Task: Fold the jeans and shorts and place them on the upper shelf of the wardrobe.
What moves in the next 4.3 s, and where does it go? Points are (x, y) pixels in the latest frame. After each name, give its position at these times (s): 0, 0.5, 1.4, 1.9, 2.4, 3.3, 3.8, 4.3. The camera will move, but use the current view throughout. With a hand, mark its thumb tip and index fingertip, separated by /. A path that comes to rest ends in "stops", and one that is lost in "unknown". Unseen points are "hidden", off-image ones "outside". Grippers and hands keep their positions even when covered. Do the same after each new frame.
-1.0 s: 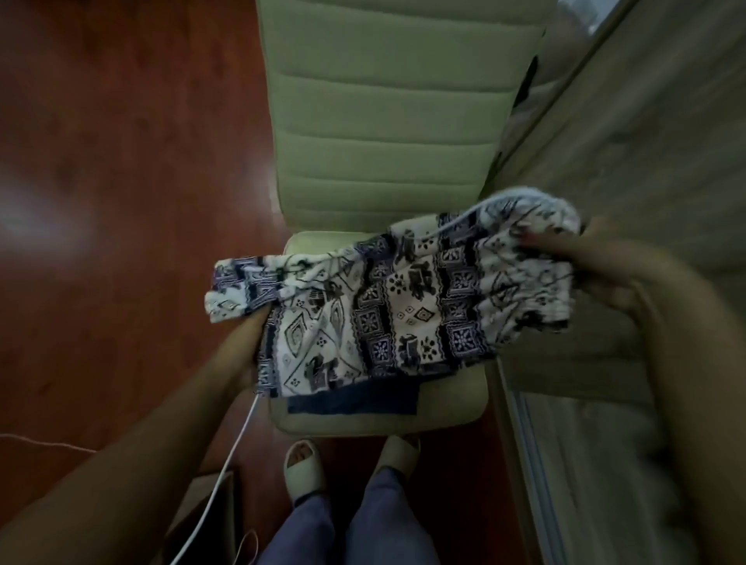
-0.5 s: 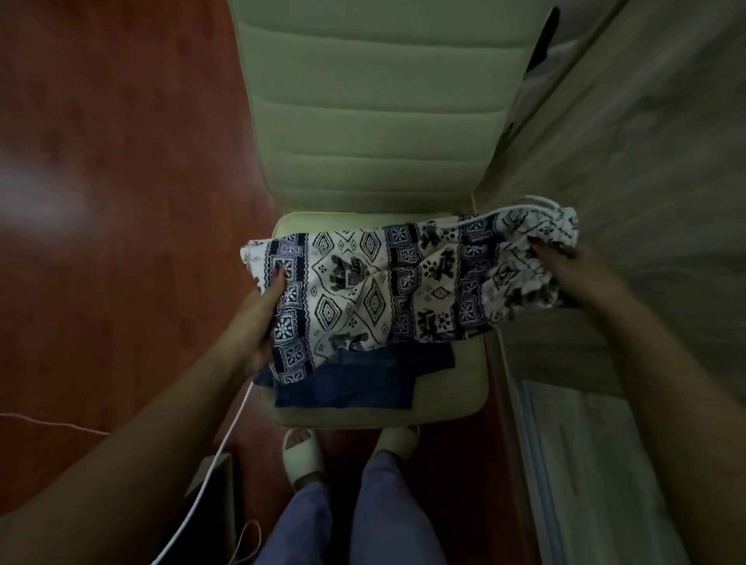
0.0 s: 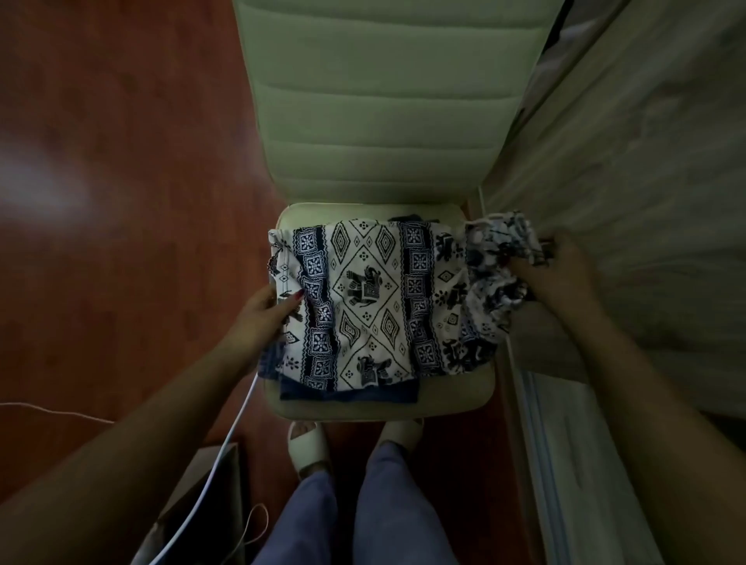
black and white patterned shorts: (390, 301) (347, 299) (359, 297) (358, 299) (358, 300) hidden hidden hidden
folded blue jeans: (350, 393) (350, 393) (350, 393) (350, 393) (366, 391) hidden hidden hidden
left hand: (300, 293)/(300, 299) (282, 286)/(292, 304) (323, 291)/(302, 273) (315, 309)/(285, 316) (323, 312)/(312, 304) unknown
right hand: (506, 259)/(528, 242) (306, 336)/(311, 310) (430, 319)/(425, 289) (422, 308)/(454, 299) (414, 313)/(419, 315) unknown

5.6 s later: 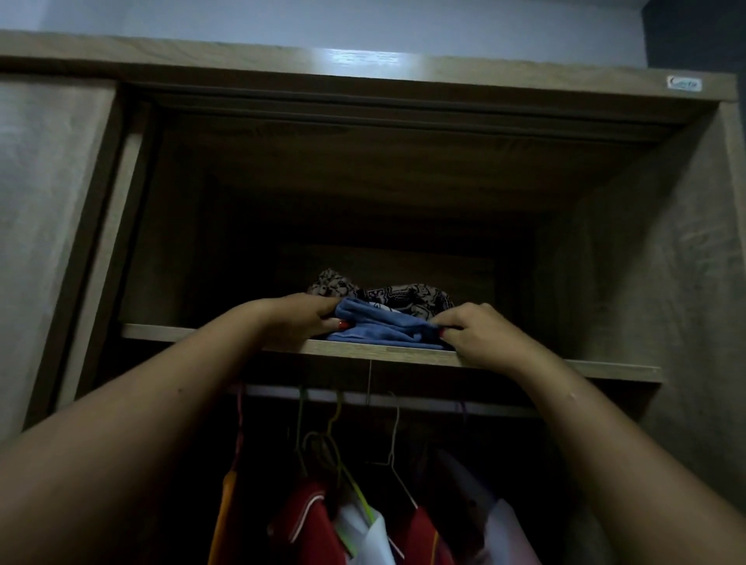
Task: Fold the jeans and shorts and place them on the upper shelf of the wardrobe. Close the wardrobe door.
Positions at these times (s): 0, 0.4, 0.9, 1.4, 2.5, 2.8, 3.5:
wooden sliding wardrobe door: (41, 268) (41, 268) (41, 268) outside outside outside outside
left hand: (345, 323)/(352, 318) (351, 327)/(344, 311) (207, 464)/(217, 385) outside outside outside outside
right hand: (438, 327)/(416, 327) (455, 342)/(438, 325) (368, 417)/(378, 364) outside outside outside outside

